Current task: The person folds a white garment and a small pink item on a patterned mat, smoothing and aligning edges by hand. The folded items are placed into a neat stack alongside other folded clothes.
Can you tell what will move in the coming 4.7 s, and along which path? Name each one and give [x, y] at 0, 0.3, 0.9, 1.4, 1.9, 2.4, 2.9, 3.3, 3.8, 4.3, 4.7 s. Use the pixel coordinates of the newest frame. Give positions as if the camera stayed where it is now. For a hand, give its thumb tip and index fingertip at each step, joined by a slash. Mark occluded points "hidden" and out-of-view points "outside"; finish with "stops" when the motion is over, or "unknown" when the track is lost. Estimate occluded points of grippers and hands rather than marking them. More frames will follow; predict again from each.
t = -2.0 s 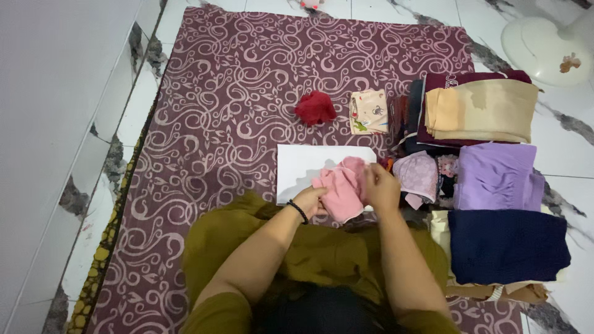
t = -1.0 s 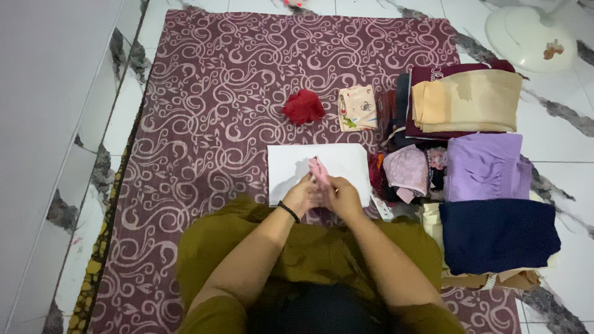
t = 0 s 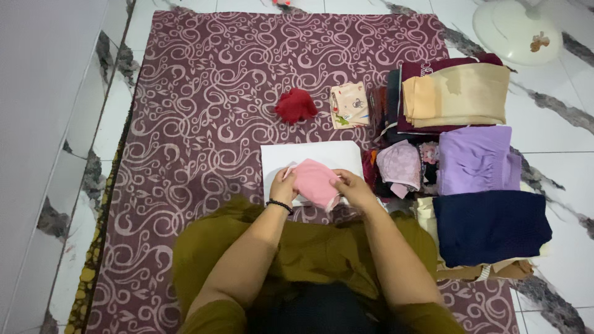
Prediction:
small pink cloth item: [316, 183] [381, 149] [405, 154] [404, 153] [408, 154] [411, 159] stops
left hand: [293, 171]/[291, 168] [300, 173]/[299, 170] [304, 177]/[303, 173] [309, 182]/[307, 177] [313, 187]/[313, 182] [309, 208]/[302, 186] [304, 211]/[297, 179] [305, 180]/[269, 159] [304, 174]/[305, 169] [292, 182]/[284, 175] [298, 187]/[274, 176]
right hand: [331, 180]/[328, 174] [398, 157]/[401, 151] [419, 166]/[417, 155] [390, 161]/[402, 147] [400, 166]/[404, 147] [378, 168]/[383, 151] [324, 194]/[310, 177] [329, 185]/[321, 168] [307, 191]/[307, 177] [356, 180]/[359, 181] [362, 180]/[363, 182]

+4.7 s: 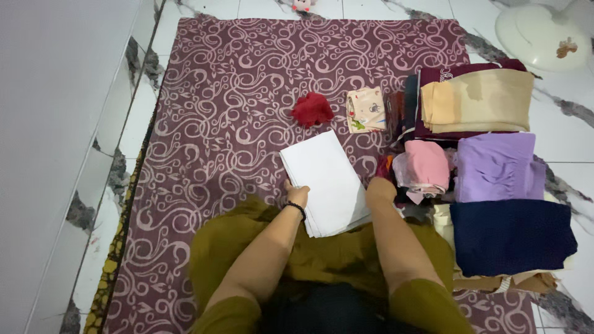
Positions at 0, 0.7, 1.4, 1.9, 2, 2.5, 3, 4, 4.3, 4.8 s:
white floral printed card: hidden [338, 172] [323, 186] [333, 184] [334, 185] [331, 190] [327, 195] [321, 185] stops
left hand: [308, 190]/[285, 179] [335, 186]/[325, 167] [308, 185]/[305, 178] [313, 176]/[315, 172] [312, 174]/[316, 171] [308, 171]/[304, 163] [310, 171]/[306, 168] [316, 199]/[302, 175] [316, 211]/[305, 181] [321, 208]/[301, 180]
right hand: [373, 185]/[373, 187] [348, 173]/[348, 167] [367, 170]/[378, 165] [347, 176]/[343, 175] [347, 175]/[342, 176] [340, 183]/[337, 185] [369, 160]/[364, 156] [326, 187]/[330, 168] [316, 198]/[315, 177] [340, 183]/[349, 178]

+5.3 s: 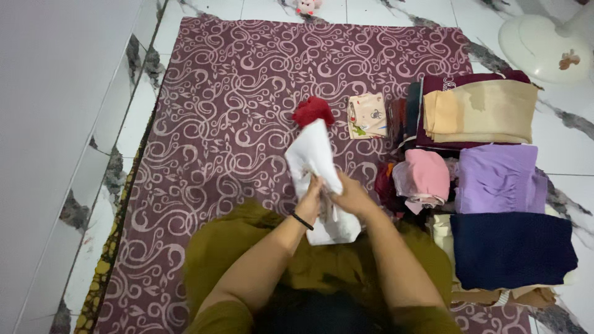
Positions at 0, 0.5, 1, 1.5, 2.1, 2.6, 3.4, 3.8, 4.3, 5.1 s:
white folded garment: [320, 181] [320, 184] [332, 171] [327, 187] [328, 195] [328, 194] [331, 185] [321, 175] [320, 182] [325, 176]
left hand: [320, 180]/[324, 173] [311, 177]/[322, 174] [308, 180]/[321, 171] [309, 185]/[302, 182] [312, 185]/[299, 183] [313, 186]/[303, 183] [310, 192]/[299, 185] [312, 171]/[311, 165] [295, 178]/[302, 178] [293, 171]/[293, 165]
right hand: [330, 195]/[329, 170] [341, 185]/[340, 172] [365, 168]/[362, 161] [345, 182]/[361, 181] [342, 187]/[344, 188] [343, 186]/[345, 187] [349, 185]/[352, 188] [330, 192]/[327, 169] [309, 205]/[310, 184] [356, 168]/[355, 168]

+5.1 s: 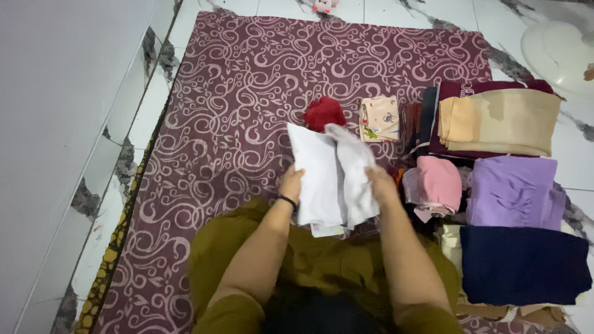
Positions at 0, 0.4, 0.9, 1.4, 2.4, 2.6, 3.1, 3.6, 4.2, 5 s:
left hand: [302, 171]/[302, 164] [286, 182]/[268, 168] [331, 216]/[328, 187] [330, 217]/[316, 177] stops
right hand: [366, 171]/[365, 172] [387, 175]/[388, 170] [393, 173]/[393, 166] [346, 183]/[344, 166] [346, 159]/[345, 150] [356, 154]/[355, 142] [350, 151]/[355, 136] [384, 141]/[399, 141] [385, 145]/[402, 131] [380, 226]/[367, 211]

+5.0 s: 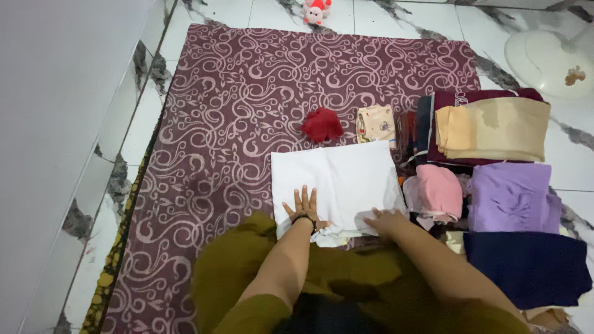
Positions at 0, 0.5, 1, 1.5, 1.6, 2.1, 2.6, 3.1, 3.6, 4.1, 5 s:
white folded garment: [336, 190] [336, 191] [334, 193] [335, 193] [334, 192] [333, 194] [333, 193] [331, 194] [330, 193] [326, 190] [304, 196]
left hand: [329, 227]/[313, 190] [324, 227]/[341, 203] [347, 232]/[342, 233] [342, 233]/[345, 207] [343, 233]/[344, 203] [333, 214]/[321, 191] [333, 215]/[322, 191] [333, 215]/[322, 192] [334, 214]/[321, 191] [330, 210]/[319, 191] [286, 164]/[295, 167]
right hand: [378, 235]/[364, 221] [365, 228]/[366, 225] [385, 224]/[381, 217] [361, 217]/[358, 200] [362, 214]/[359, 195] [385, 193]/[391, 186] [389, 190]/[400, 183] [384, 192]/[389, 189] [381, 192]/[384, 189] [365, 189]/[367, 182] [291, 205]/[298, 173]

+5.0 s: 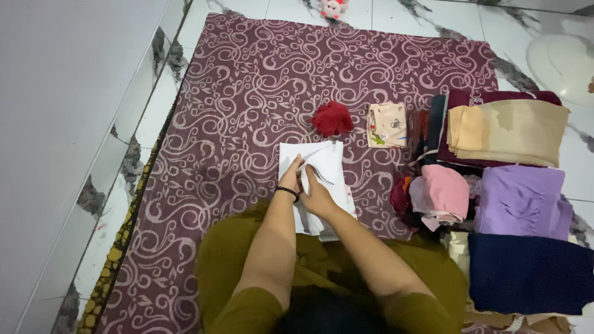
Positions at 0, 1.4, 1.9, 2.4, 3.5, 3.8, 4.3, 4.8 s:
white folded garment: [315, 187] [313, 186] [313, 187] [314, 187] [329, 184] [330, 182] [338, 186] [342, 184]
left hand: [298, 155]/[306, 159] [298, 174]/[291, 173] [287, 176]/[282, 175] [285, 178]/[278, 177] [313, 182]/[293, 179] [316, 177]/[308, 179] [317, 175]/[312, 181] [304, 168]/[300, 168]
right hand: [301, 195]/[309, 164] [311, 158]/[309, 149] [318, 185]/[321, 168] [334, 182]/[343, 182] [349, 197]/[355, 194] [353, 191]/[364, 184] [348, 188]/[359, 170] [341, 204]/[329, 184]

